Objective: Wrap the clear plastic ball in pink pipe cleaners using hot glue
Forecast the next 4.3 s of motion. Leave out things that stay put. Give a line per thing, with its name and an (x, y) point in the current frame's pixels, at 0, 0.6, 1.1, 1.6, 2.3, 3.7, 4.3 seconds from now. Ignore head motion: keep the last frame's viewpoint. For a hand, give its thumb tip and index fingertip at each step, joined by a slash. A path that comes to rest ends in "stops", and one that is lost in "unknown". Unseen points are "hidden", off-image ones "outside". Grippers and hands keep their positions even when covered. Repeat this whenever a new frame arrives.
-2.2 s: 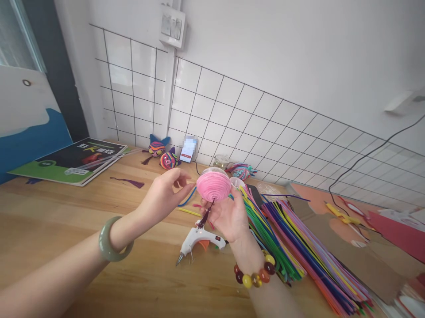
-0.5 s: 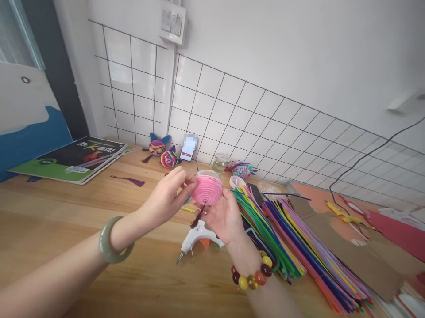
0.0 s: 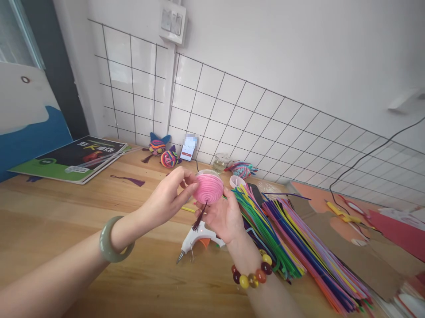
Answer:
clear plastic ball half wrapped in pink pipe cleaners, with tassel: (208, 187) (208, 186) (209, 186) (228, 177) (240, 175) (261, 173) (206, 187)
left hand: (194, 183)/(194, 185) (192, 180)/(191, 186) (199, 192)/(200, 194) (183, 174)/(181, 178) (185, 178)/(176, 187) (178, 184)/(186, 180) (196, 191)/(191, 195)
right hand: (220, 185)/(206, 187) (220, 183)/(205, 188) (222, 184)/(207, 188) (240, 180)/(225, 179) (252, 178)/(236, 176) (273, 178)/(256, 173) (220, 187)/(203, 187)

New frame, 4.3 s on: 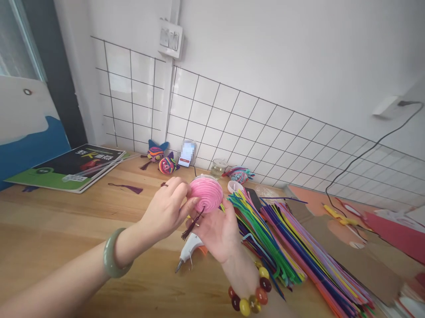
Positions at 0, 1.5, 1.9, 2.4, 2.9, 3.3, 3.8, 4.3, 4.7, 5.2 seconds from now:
clear plastic ball half wrapped in pink pipe cleaners, with tassel: (205, 193) (203, 192) (202, 192) (204, 193) (213, 190) (213, 191) (204, 197) (201, 201) (203, 203) (204, 204)
left hand: (196, 197)/(190, 201) (207, 200)/(209, 184) (207, 197)/(207, 186) (209, 201)/(202, 181) (209, 204)/(205, 185) (210, 207)/(200, 178) (213, 203)/(208, 184) (218, 211)/(205, 188) (219, 217)/(206, 190) (219, 218)/(206, 190)
right hand: (219, 193)/(202, 193) (204, 207)/(213, 185) (205, 204)/(212, 184) (209, 202)/(212, 183) (206, 207)/(233, 185) (204, 210)/(234, 190) (199, 213)/(223, 195) (196, 215)/(217, 198) (200, 216)/(219, 200) (200, 217)/(219, 201)

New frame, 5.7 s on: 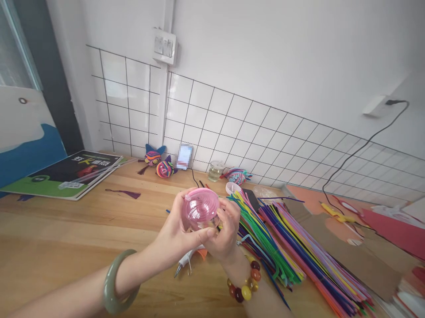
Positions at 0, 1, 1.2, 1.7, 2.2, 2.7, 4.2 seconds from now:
clear plastic ball half wrapped in pink pipe cleaners, with tassel: (201, 208) (203, 203) (211, 193) (209, 194) (209, 192) (216, 188) (195, 203)
left hand: (216, 229)/(202, 194) (216, 230)/(200, 186) (217, 230)/(203, 181) (210, 215)/(201, 182) (205, 205)/(203, 188) (204, 204)/(205, 191) (207, 203)/(196, 190)
right hand: (199, 221)/(211, 208) (197, 214)/(219, 193) (202, 204)/(219, 186) (208, 198)/(210, 185) (216, 193)/(207, 189) (227, 187)/(216, 188) (194, 213)/(206, 198)

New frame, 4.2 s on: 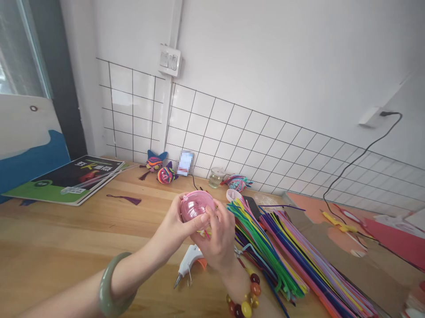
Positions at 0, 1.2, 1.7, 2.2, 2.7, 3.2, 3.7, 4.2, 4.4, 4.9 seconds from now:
clear plastic ball half wrapped in pink pipe cleaners, with tassel: (197, 210) (187, 196) (190, 209) (173, 193) (157, 180) (162, 187) (165, 191) (169, 193) (170, 194) (176, 201)
short blue pipe cleaner: hidden hidden hidden (182, 215) (182, 215) (182, 215) (182, 215) (182, 215) (181, 217) (211, 182)
left hand: (209, 211)/(198, 197) (196, 205)/(189, 184) (195, 220)/(196, 195) unknown
right hand: (196, 220)/(208, 206) (200, 215)/(213, 192) (207, 208)/(203, 196) (210, 208)/(209, 199) (203, 224)/(197, 214) (208, 220)/(202, 214) (209, 220)/(202, 215) (192, 213)/(188, 211) (186, 216)/(186, 209) (214, 192)/(207, 197)

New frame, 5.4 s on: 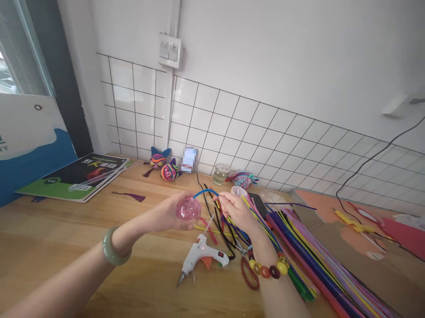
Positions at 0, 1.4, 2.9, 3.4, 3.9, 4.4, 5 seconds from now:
clear plastic ball half wrapped in pink pipe cleaners, with tassel: (188, 210) (191, 221) (192, 224) (193, 224) (194, 222) (194, 223) (194, 219)
short blue pipe cleaner: (214, 193) (214, 197) (218, 194) (219, 189) (222, 188) (220, 188) (219, 184)
left hand: (195, 227)/(196, 197) (199, 243)/(201, 216) (198, 244)/(198, 224) (201, 245)/(199, 224) (202, 240)/(201, 221) (202, 240)/(201, 221) (201, 236)/(201, 217)
right hand: (219, 196)/(212, 201) (217, 199)/(210, 202) (220, 195)/(215, 196) (219, 190)/(217, 189) (221, 189)/(221, 187) (220, 191)/(220, 186) (212, 194)/(210, 191)

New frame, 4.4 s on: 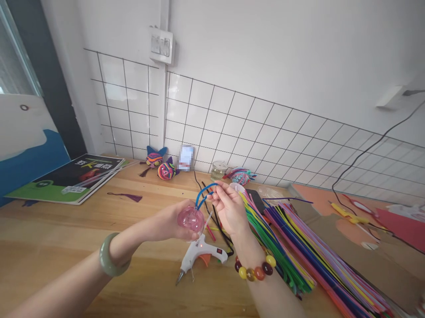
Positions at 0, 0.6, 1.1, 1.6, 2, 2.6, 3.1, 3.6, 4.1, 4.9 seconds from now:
short blue pipe cleaner: (213, 185) (213, 181) (211, 177) (212, 177) (211, 177) (215, 187) (214, 196) (212, 195) (212, 193) (215, 181)
left hand: (199, 238)/(198, 219) (198, 234)/(197, 215) (198, 229)/(198, 210) (200, 229)/(200, 208) (199, 228)/(200, 208) (199, 234)/(199, 217) (199, 240)/(200, 220) (199, 248)/(198, 225) (199, 248)/(198, 228) (205, 234)/(202, 215)
right hand: (216, 188)/(216, 183) (208, 191)/(206, 189) (200, 199)/(197, 199) (200, 200)/(199, 204) (199, 200)/(199, 204) (210, 194)/(209, 185) (218, 197)/(208, 195) (219, 198)/(207, 191) (218, 197)/(206, 186) (213, 191)/(212, 183)

